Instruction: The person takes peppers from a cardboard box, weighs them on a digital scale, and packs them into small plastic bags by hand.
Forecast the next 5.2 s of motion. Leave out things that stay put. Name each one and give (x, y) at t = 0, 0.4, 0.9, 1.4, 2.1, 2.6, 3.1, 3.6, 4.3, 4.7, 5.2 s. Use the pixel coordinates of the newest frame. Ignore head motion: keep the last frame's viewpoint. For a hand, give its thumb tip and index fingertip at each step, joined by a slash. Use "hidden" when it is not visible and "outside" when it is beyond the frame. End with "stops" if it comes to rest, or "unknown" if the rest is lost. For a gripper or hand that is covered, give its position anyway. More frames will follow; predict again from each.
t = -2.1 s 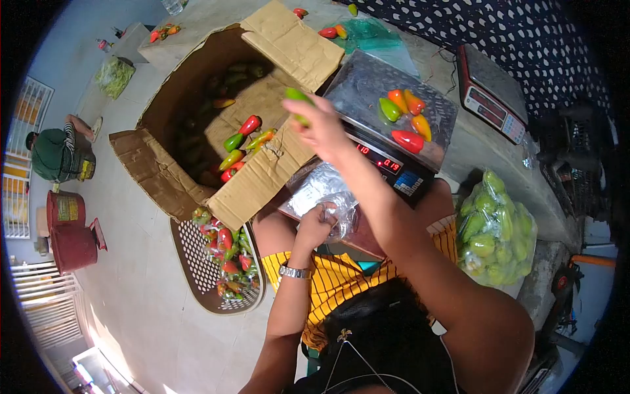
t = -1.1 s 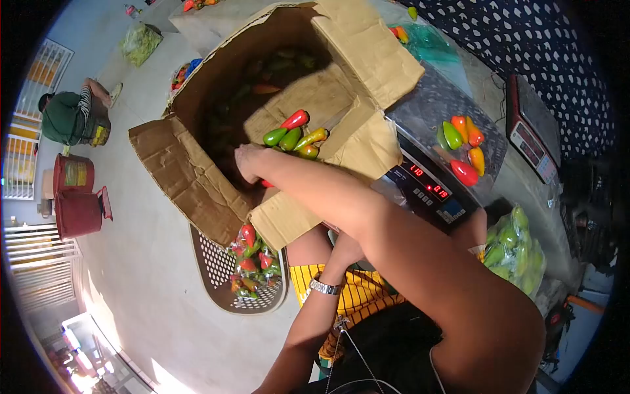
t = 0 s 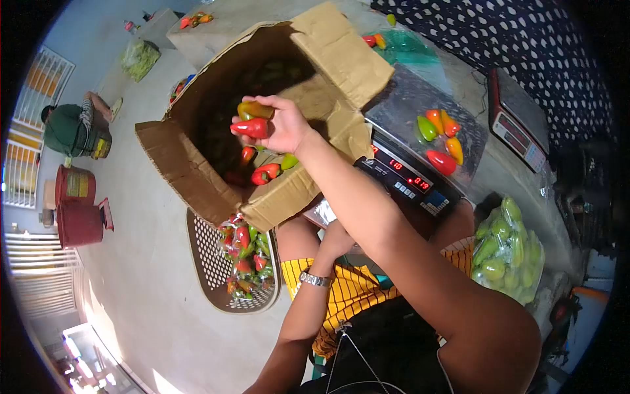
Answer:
large red pepper: (441, 162) (441, 162) (441, 162) (441, 162) (441, 161) (444, 157) (463, 176) (441, 279) (462, 161) (465, 157) (467, 218)
orange-red pepper with yellow tip: (449, 123) (449, 123) (449, 123) (449, 123) (449, 123) (448, 137) (461, 155) (412, 278) (455, 146) stops
small yellow-orange pepper: (455, 150) hidden hidden hidden (455, 147) (454, 155) (446, 219) (427, 290) hidden hidden hidden
olive-yellow pepper: (255, 110) (397, 103) (408, 111) stops
pointed red pepper: (252, 128) hidden hidden hidden (426, 113) stops
right hand: (260, 97)/(245, 100) (388, 115)/(393, 94) (401, 108)/(406, 91) (405, 104)/(406, 93) (440, 161)/(459, 116) (438, 166)/(449, 135) (452, 182)/(462, 165) (452, 267)/(422, 268) (451, 169)/(453, 159) (458, 157)/(458, 153) (475, 201)/(458, 213)

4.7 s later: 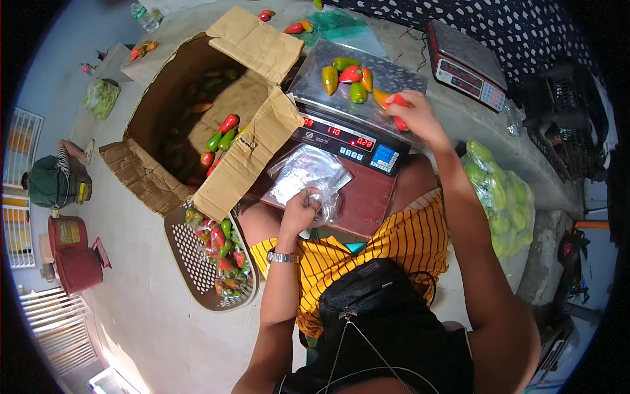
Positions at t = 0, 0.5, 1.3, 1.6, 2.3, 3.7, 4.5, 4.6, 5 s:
large red pepper: (400, 104) (418, 163) (218, 102) (224, 107) (235, 117) stops
orange-red pepper with yellow tip: (384, 98) (386, 100) (386, 100) (386, 100) (386, 100) (386, 100) (385, 98) (385, 98) (435, 112)
left hand: (318, 203)/(318, 194) (319, 200)/(317, 192) (311, 205)/(309, 194) (311, 202)/(309, 191) (317, 218)/(317, 209) (316, 202)/(317, 193) stops
right hand: (389, 106)/(392, 103) (421, 144)/(406, 160) (206, 113)/(217, 107) (236, 139)/(237, 131) (170, 154)/(171, 150) (378, 126)/(384, 110) (391, 104)/(402, 94) (386, 103)/(400, 95) (440, 113)/(437, 108)

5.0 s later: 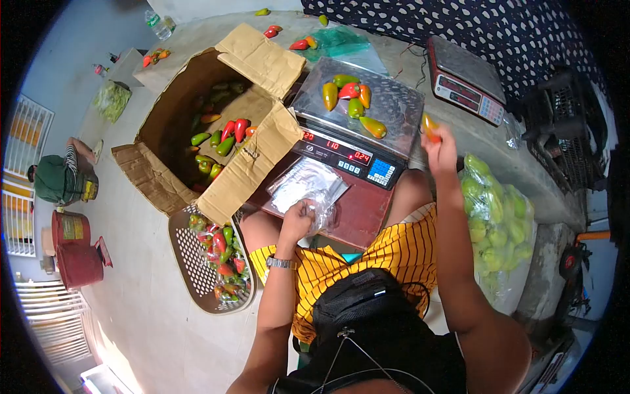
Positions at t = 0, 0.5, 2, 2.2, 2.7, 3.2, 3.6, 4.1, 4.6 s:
orange-red pepper with yellow tip: (430, 127) (419, 175) (382, 114) stops
olive-yellow pepper: (330, 95) (330, 95) hidden (336, 76) (430, 181) (418, 125) (376, 88) (379, 94) (379, 94)
right hand: (434, 128)/(432, 123) (421, 168)/(417, 168) (320, 96)/(333, 85) (336, 85)/(341, 84) (428, 171)/(424, 177) (420, 117)/(414, 122) (369, 93)/(385, 95) (364, 73)/(381, 80) (329, 85)/(339, 79)

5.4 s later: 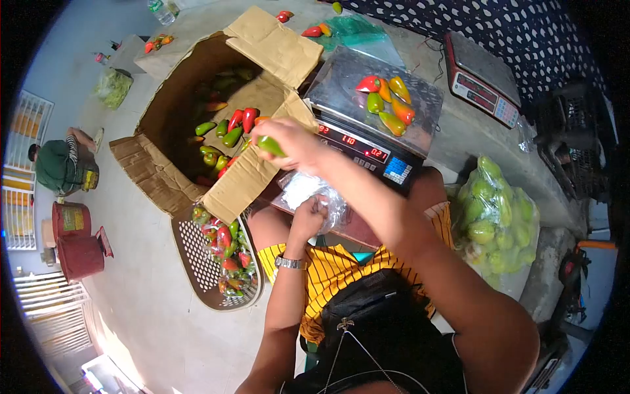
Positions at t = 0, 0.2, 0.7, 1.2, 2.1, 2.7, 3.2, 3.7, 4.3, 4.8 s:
large red pepper: (249, 119) (249, 119) (249, 119) (249, 119) (249, 119) (249, 119) (275, 117) (322, 116) (422, 115) (420, 112)
green pepper: (271, 147) (236, 158) (248, 138) (256, 126) (256, 126) (256, 126) hidden hidden hidden hidden
orange-red pepper: hidden hidden hidden hidden (190, 152) (218, 161) (234, 157) stops
right hand: (262, 139)/(254, 143) (236, 139)/(222, 146) (252, 134)/(247, 125) (205, 179)/(204, 173) (195, 156)/(204, 151) (198, 158)/(197, 157) (235, 125)/(238, 112) (318, 102)/(311, 99) (423, 106)/(423, 111) (420, 108)/(433, 104)

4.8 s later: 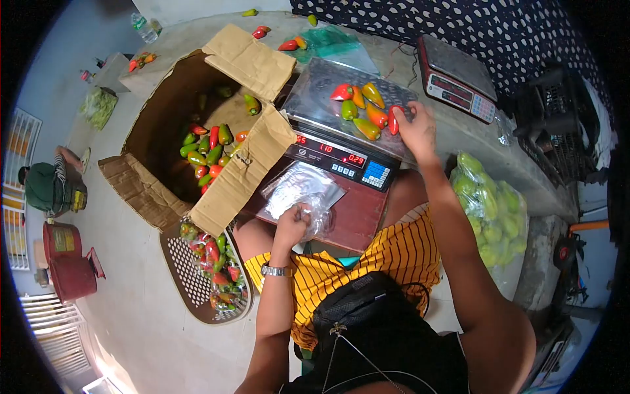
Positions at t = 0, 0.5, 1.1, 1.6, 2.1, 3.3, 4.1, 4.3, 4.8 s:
orange-red pepper with yellow tip: (377, 116) (377, 116) (377, 116) (374, 114) (373, 121) (216, 170) stops
yellow-green pepper: (367, 129) (374, 122) (406, 142) (398, 144) (388, 146) hidden hidden hidden hidden
slender red pepper: (214, 136) (214, 136) (214, 136) (214, 136) (214, 136) (214, 148) (269, 138) (257, 139) (317, 155)
right hand: (393, 111)/(406, 106) (373, 135)/(374, 123) (401, 125)/(402, 123) (374, 123)/(386, 113) (387, 124)/(371, 109) (223, 148)/(212, 134) (262, 145)/(264, 149) (249, 143)/(253, 151) (322, 153)/(316, 155)

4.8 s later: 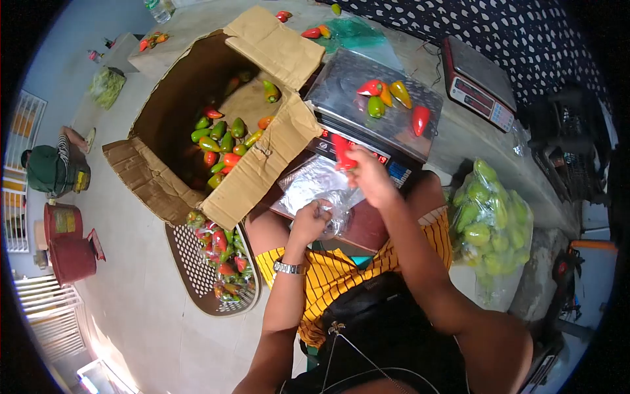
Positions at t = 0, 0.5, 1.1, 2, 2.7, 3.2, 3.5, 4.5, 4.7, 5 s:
pointed red pepper: (371, 88) (371, 88) (371, 88) (370, 87) (383, 59) (365, 84) (295, 115) hidden hidden hidden
slender red pepper: (343, 152) (402, 130) (394, 124) stops
light green pepper: (271, 92) (271, 92) (271, 92) (271, 92) (271, 92) (271, 92) (271, 92) (248, 86) (241, 85) (358, 91)
right hand: (348, 150)/(341, 152) (397, 142)/(411, 132) (410, 151)/(421, 142) (371, 92)/(378, 74) (381, 70)/(400, 57) (352, 90)/(366, 76) (280, 119)/(291, 108) (257, 102)/(255, 91) (246, 96)/(252, 77) (350, 98)/(362, 84)

